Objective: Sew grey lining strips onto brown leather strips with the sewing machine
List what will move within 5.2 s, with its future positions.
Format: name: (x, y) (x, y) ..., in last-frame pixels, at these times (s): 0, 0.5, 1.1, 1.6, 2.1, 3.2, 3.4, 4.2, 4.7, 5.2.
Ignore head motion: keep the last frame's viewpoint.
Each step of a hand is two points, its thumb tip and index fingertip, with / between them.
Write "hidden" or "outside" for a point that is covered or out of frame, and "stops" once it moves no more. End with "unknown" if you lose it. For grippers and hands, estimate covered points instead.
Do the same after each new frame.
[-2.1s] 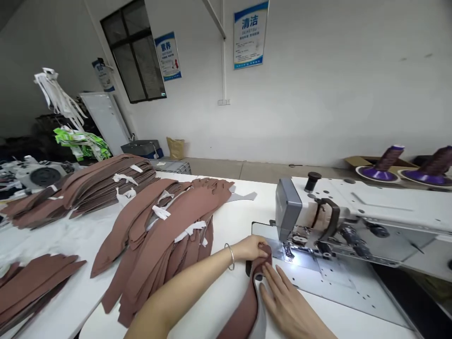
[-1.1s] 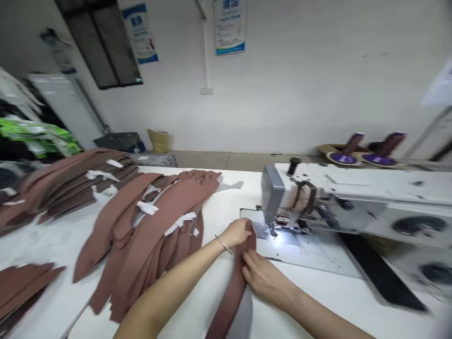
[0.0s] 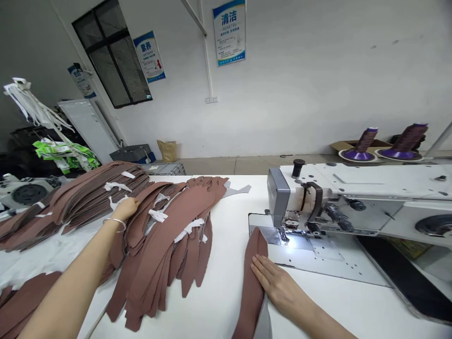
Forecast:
brown leather strip: (252, 290) (252, 303) (265, 309) (287, 304) (292, 302) (291, 308) (291, 307) (279, 301) stops
grey lining strip: (124, 226) (160, 244) (216, 271) (233, 264) (233, 257) (229, 257) (229, 256) (247, 262) (255, 294) (256, 295)
right hand: (265, 280)/(250, 267) (260, 277)/(257, 271) (273, 276)/(270, 273) (289, 272)/(288, 271) (294, 267)/(289, 265) (293, 267)/(290, 267) (293, 265)/(288, 263) (294, 270)/(288, 265) (294, 272)/(292, 271) (292, 267)/(288, 262)

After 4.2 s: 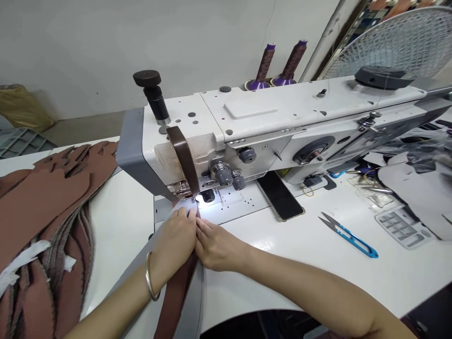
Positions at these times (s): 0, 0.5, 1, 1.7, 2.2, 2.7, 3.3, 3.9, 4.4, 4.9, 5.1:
brown leather strip: (177, 294) (175, 292) (176, 291) (180, 288) (183, 289) (194, 288) (210, 284) (197, 276) (188, 264) (190, 249) (190, 243)
grey lining strip: (134, 271) (145, 310) (146, 311) (160, 297) (165, 287) (177, 211) (178, 210) (180, 208) (182, 206) (188, 206) (191, 212)
left hand: (188, 224)/(194, 224) (179, 231)/(192, 215) (186, 227)/(194, 215) (190, 228)/(197, 222) (190, 230)/(199, 222) (189, 230)/(198, 214) (190, 231)/(200, 220) (189, 229)/(199, 230) (189, 225)/(197, 225) (186, 228)/(195, 225) (185, 219)/(194, 218)

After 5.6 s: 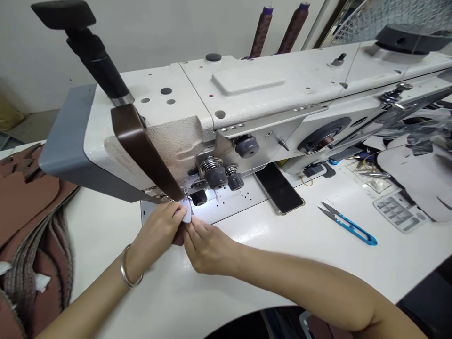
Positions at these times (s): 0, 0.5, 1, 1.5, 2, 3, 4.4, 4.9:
left hand: (179, 217)/(188, 215) (179, 217)/(188, 210) (178, 212)/(183, 212) (174, 207)/(178, 209) (174, 207)/(176, 208) (176, 206)/(180, 207) unknown
right hand: (190, 238)/(187, 234) (188, 239)/(182, 231) (182, 233)/(177, 221) (180, 230)/(175, 218) stops

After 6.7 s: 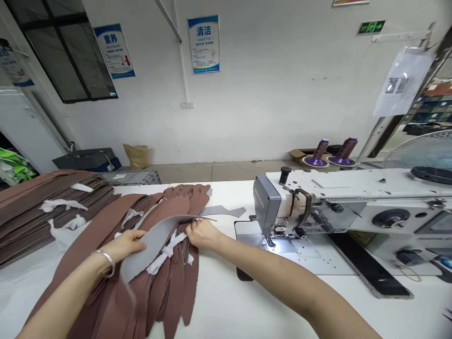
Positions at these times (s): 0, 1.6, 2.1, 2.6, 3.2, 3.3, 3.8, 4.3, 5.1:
brown leather strip: hidden (273, 287) (263, 266) (280, 287) (294, 327) (296, 328) (297, 331) (292, 295) (291, 321)
grey lining strip: (155, 240) (229, 283) (216, 315) (245, 330) (259, 325) (261, 326) (263, 323) (255, 314) (269, 260)
left hand: (150, 247)/(153, 243) (232, 293)/(227, 270) (227, 262)/(230, 248) (259, 269)/(260, 252) (268, 267)/(267, 249) (269, 267)/(268, 249) (270, 266)/(268, 250) (269, 268)/(270, 251) (283, 290)/(278, 272)

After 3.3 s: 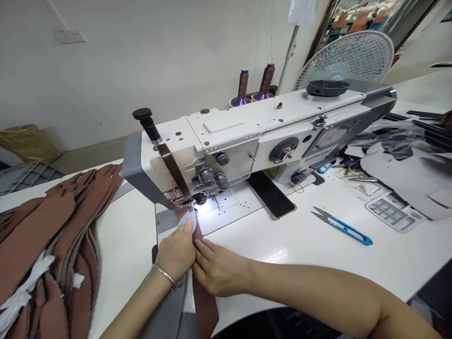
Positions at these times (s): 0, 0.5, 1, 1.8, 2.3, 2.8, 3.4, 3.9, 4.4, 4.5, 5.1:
brown leather strip: (203, 294) (203, 296) (203, 260) (203, 284) (200, 307) (199, 304) (195, 300) (193, 298) (184, 298) (184, 297) (185, 276)
grey lining strip: (172, 309) (173, 305) (163, 304) (188, 231) (185, 225) (183, 223) (182, 221) (182, 219) (182, 217) stops
left hand: (186, 240)/(190, 218) (186, 239)/(191, 218) (184, 242)/(192, 219) (198, 257)/(199, 236) (193, 247)/(197, 229) (190, 241)/(196, 223) (189, 237)/(195, 220) (190, 235)/(197, 221) (191, 235)/(196, 221) (190, 234)/(196, 220) (189, 232)/(196, 223)
right hand: (198, 271)/(193, 259) (198, 275)/(196, 264) outside/(211, 324) (202, 297)/(201, 289) (198, 275)/(195, 266) (197, 268)/(193, 259) (196, 265)/(192, 255) (197, 259)/(193, 249) (183, 274)/(184, 261) (183, 271)/(184, 258) (185, 258)/(184, 247)

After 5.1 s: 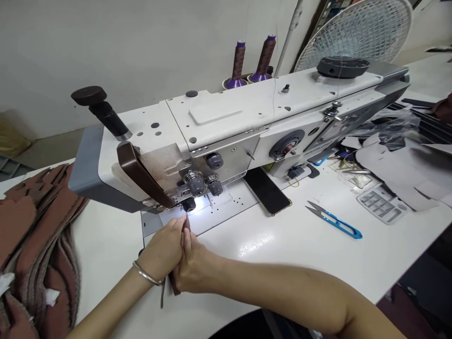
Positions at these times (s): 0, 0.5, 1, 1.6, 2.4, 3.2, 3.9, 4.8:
brown leather strip: (175, 282) (184, 226) (183, 221) (188, 228) (186, 220) hidden hidden hidden
grey lining strip: (171, 217) (172, 215) (173, 214) (178, 218) stops
left hand: (179, 234)/(187, 223) (177, 231)/(189, 223) (179, 223)/(185, 231) (182, 230)/(186, 230) (181, 223)/(187, 216) (177, 220)/(181, 217) (174, 219)/(179, 220) (170, 214)/(176, 214)
right hand: (175, 263)/(174, 251) (177, 253)/(176, 244) (179, 247)/(177, 238) (184, 253)/(180, 243) (186, 243)/(182, 236) (193, 236)/(186, 224) stops

